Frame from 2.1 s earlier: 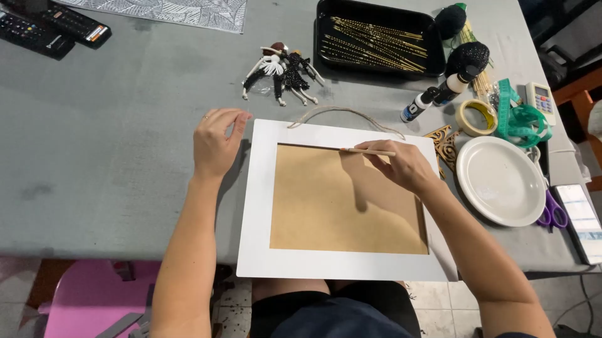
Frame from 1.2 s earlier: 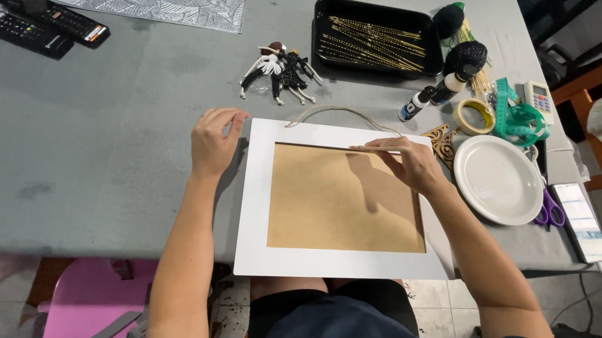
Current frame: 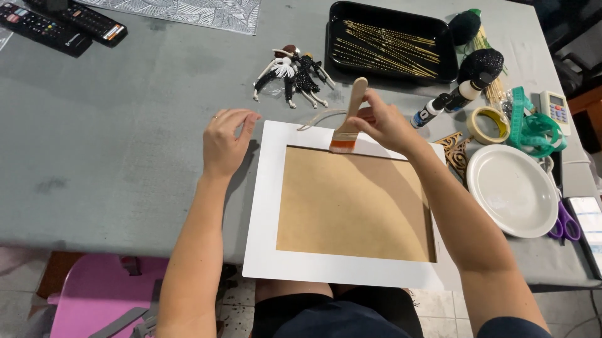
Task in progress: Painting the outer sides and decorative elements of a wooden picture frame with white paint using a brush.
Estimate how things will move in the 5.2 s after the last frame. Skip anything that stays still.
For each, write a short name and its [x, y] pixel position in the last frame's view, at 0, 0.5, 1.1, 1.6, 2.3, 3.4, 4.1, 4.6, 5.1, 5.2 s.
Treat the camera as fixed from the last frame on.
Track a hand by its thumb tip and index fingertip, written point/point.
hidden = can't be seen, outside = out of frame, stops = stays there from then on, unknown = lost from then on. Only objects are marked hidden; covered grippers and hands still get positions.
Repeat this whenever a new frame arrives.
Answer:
flat paintbrush with wooden handle and orange bristles: [352, 115] [348, 96] [355, 111] [379, 99] [534, 133] [531, 195] [547, 194] [459, 157] [351, 121] [338, 122]
left hand: [255, 112]/[260, 118] [256, 112]/[260, 118] [255, 113]/[260, 119] [256, 114]/[260, 120] [256, 120]/[259, 124] [253, 115]/[254, 122] [253, 113]/[256, 121] [266, 110]/[270, 117] [268, 116]/[268, 122] [268, 117]/[266, 123]
right hand: [350, 121]/[357, 106] [346, 99]/[356, 87] [356, 117]/[359, 102] [375, 103]/[387, 90] [526, 137]/[537, 133] [535, 193]/[542, 208] [550, 188]/[553, 201] [470, 148]/[466, 148] [352, 125]/[357, 123] [335, 122]/[345, 120]

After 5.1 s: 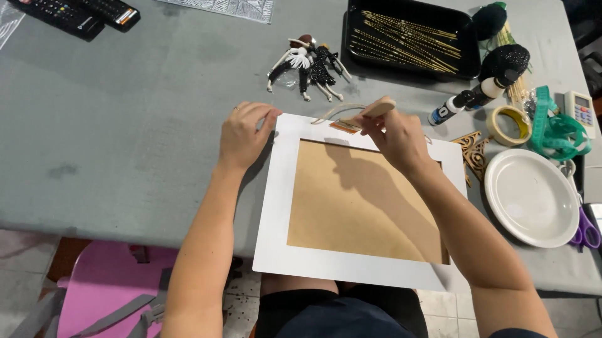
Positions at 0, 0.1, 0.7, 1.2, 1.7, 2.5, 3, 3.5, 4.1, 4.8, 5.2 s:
flat paintbrush with wooden handle and orange bristles: [363, 115] [350, 116] [350, 107] [351, 113] [350, 112] [357, 102] [355, 103] [373, 94] [357, 106] [354, 86] [354, 98]
right hand: [364, 120]/[370, 118] [347, 117]/[358, 115] [349, 109]/[362, 103] [350, 116]/[361, 113] [350, 116]/[360, 113] [356, 107]/[366, 104] [356, 108]/[365, 103] [371, 92]/[382, 95] [360, 108]/[368, 106] [348, 82]/[359, 85] [353, 99]/[360, 97]

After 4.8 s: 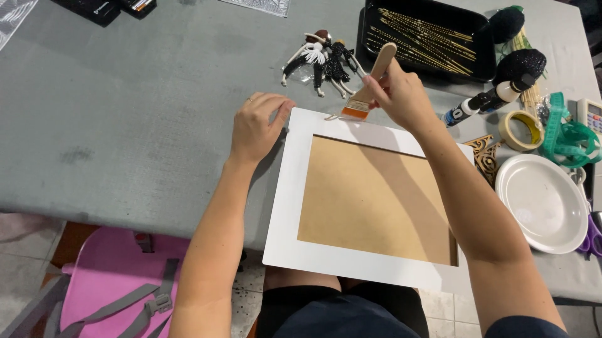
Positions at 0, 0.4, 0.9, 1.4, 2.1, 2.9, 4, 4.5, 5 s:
flat paintbrush with wooden handle and orange bristles: [371, 83] [369, 94] [372, 101] [360, 115] [370, 96] [374, 93] [380, 91] [370, 102] [377, 89]
right hand: [365, 79]/[376, 82] [369, 96]/[377, 94] [371, 103]/[382, 102] [361, 123]/[371, 115] [368, 92]/[377, 88] [370, 89]/[381, 87] [374, 85]/[383, 87] [365, 99]/[376, 95] [373, 87]/[384, 85]

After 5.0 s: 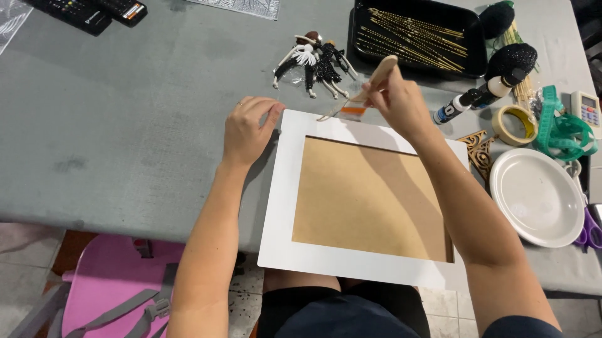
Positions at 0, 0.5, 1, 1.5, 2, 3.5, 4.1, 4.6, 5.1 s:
flat paintbrush with wooden handle and orange bristles: [369, 89] [374, 84] [377, 85] [375, 89] [365, 83] [372, 116] [493, 155] [547, 128] [537, 95]
small white paint bottle with black flip cap: [455, 107] [455, 107] [455, 107] [455, 107] [455, 107] [455, 107] [455, 107] [455, 106] [469, 107]
left hand: [279, 106]/[281, 110] [281, 108]/[283, 112] [282, 109]/[285, 113] [280, 108]/[283, 111] [279, 108]/[282, 112] [282, 102]/[280, 109] [336, 113]/[336, 110] [458, 121]/[449, 93] [473, 122]/[472, 103]
right hand: [365, 87]/[376, 86] [372, 79]/[382, 78] [376, 79]/[386, 80] [371, 83]/[380, 84] [362, 77]/[372, 78] [370, 120]/[375, 118] [495, 153]/[491, 152] [568, 115]/[543, 124] [511, 109]/[511, 92]

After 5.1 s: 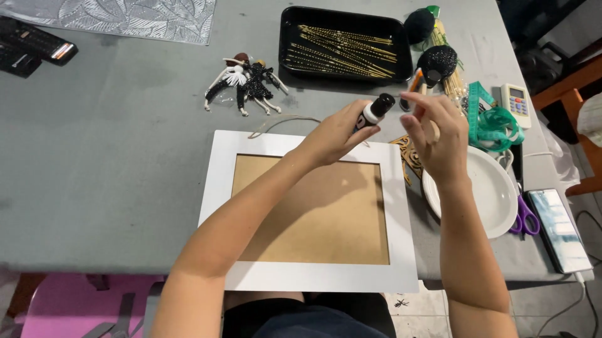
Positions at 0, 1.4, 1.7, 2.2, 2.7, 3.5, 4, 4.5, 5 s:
flat paintbrush with wooden handle and orange bristles: [420, 97] [344, 136] [333, 113] [311, 99] [292, 87] [282, 85] [356, 82] [370, 91] [326, 124]
small white paint bottle with black flip cap: [373, 113] [249, 120] [264, 123] [279, 106] [278, 125] [278, 126] [335, 82] [338, 96] [299, 99]
left hand: [377, 126]/[376, 108] [258, 139]/[246, 112] [267, 134]/[266, 117] [275, 123]/[268, 93] [199, 130]/[202, 121] [198, 129]/[200, 121] [201, 131]/[203, 123] stops
right hand: [400, 112]/[401, 95] [334, 132]/[332, 141] [317, 105]/[308, 81] [275, 133]/[271, 85] [289, 121]/[277, 117] [282, 117]/[279, 118] [320, 103]/[334, 76] [338, 111]/[349, 76] [304, 151]/[296, 129]

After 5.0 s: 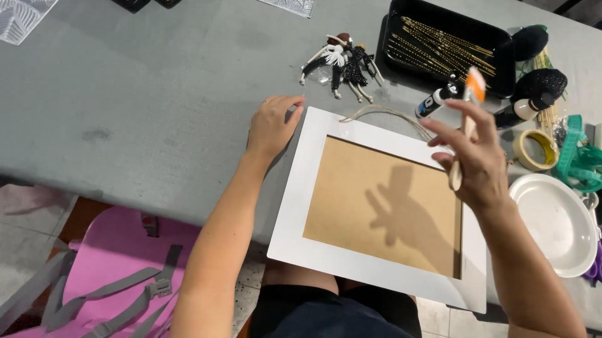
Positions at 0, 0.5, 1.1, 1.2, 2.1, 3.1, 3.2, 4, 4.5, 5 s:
flat paintbrush with wooden handle and orange bristles: [467, 127] [408, 133] [367, 155] [365, 157] [366, 154] [473, 102] [471, 83] [366, 75] [353, 79] [355, 77]
twine hanging loop of the picture frame: [393, 112] [393, 112] [393, 112] [393, 112] [393, 112] [391, 128] [390, 131] [375, 150] [370, 148] [369, 148]
left hand: [298, 109]/[303, 101] [301, 109]/[303, 102] [302, 111]/[304, 105] [303, 111]/[304, 104] [304, 109]/[305, 104] [355, 116]/[353, 119] [350, 125]/[349, 130] [341, 152]/[345, 153] stops
right hand: [430, 150]/[427, 125] [396, 143]/[393, 127] [359, 161]/[355, 151] [359, 163]/[356, 153] [358, 160]/[353, 150] [480, 94]/[464, 93] [485, 73]/[469, 78] [358, 78]/[364, 70] [349, 83]/[355, 74] [350, 80]/[357, 71]

